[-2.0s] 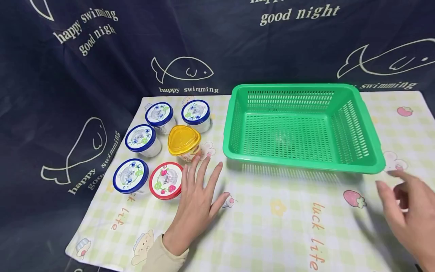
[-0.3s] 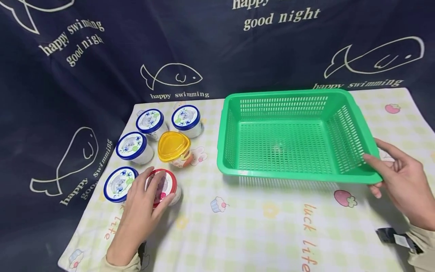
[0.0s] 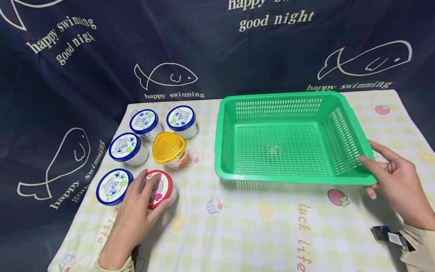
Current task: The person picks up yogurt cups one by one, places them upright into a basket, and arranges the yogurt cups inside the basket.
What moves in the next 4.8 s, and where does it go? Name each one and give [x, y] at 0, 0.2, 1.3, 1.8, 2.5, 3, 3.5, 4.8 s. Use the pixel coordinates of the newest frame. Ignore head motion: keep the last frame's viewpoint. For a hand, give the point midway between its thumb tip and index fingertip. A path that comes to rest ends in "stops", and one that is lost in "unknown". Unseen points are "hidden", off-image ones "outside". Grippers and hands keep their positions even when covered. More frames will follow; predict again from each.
red-lidded yogurt cup: [158, 190] [158, 190] [172, 177] [183, 158] [211, 139] [219, 126] [232, 117] [242, 116]
left hand: [169, 189] [170, 188] [183, 176] [197, 158] [222, 140] [233, 126] [245, 119] [255, 115]

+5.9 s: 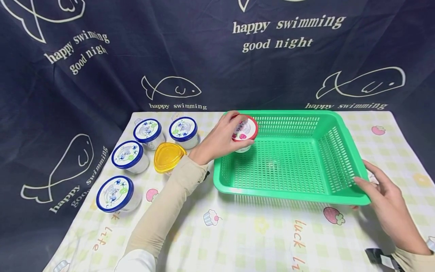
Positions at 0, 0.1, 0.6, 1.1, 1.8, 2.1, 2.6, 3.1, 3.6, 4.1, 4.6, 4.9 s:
left hand: [255, 132] [255, 133] [257, 134] [258, 135] [259, 136] [258, 137] [249, 143] [229, 154] [209, 158] [193, 157] [183, 156] [183, 154]

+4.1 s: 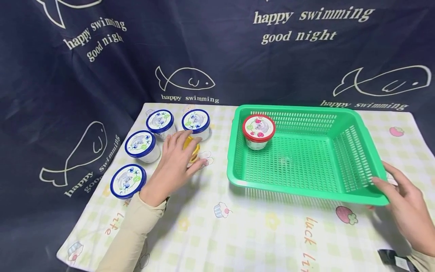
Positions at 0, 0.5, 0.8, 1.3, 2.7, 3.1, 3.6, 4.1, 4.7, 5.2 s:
yellow-lidded yogurt cup: [189, 149] [185, 149] [185, 149] [186, 149] [187, 151] [188, 150] [192, 150] [196, 149] [200, 138] [206, 125]
left hand: [208, 150] [198, 148] [197, 147] [197, 146] [196, 145] [198, 146] [202, 147] [206, 146] [208, 135] [214, 123]

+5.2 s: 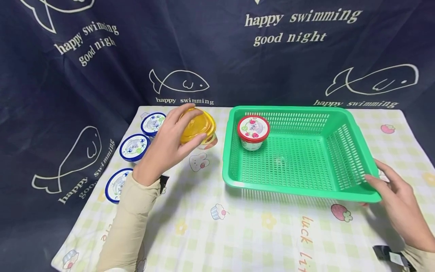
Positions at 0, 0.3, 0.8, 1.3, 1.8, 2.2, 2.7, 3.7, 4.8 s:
yellow-lidded yogurt cup: [199, 128] [204, 122] [224, 112] [244, 111] [261, 113] [276, 114] [291, 115] [296, 125] [291, 130]
left hand: [208, 125] [213, 117] [234, 105] [257, 104] [276, 104] [292, 106] [308, 108] [313, 119] [308, 126]

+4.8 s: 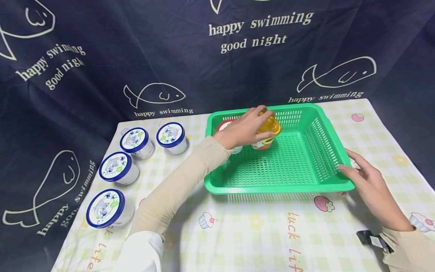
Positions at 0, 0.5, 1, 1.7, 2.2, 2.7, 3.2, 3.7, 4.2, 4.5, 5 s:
left hand: [280, 124] [276, 118] [256, 121] [235, 127] [220, 128] [204, 131] [192, 128] [184, 128] stops

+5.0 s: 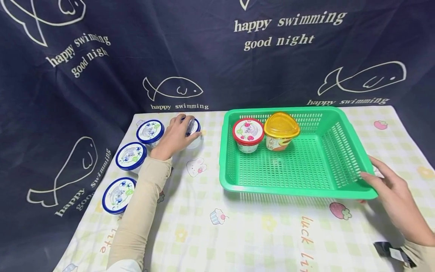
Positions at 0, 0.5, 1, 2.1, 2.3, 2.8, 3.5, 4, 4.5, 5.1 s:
blue-lidded yogurt cup: [190, 131] [191, 131] [191, 130] [199, 115] [202, 112] [215, 106] [254, 98] [299, 94] [346, 95] [357, 108]
left hand: [201, 125] [201, 125] [202, 124] [210, 111] [213, 108] [226, 104] [263, 96] [303, 94] [344, 98] [360, 109]

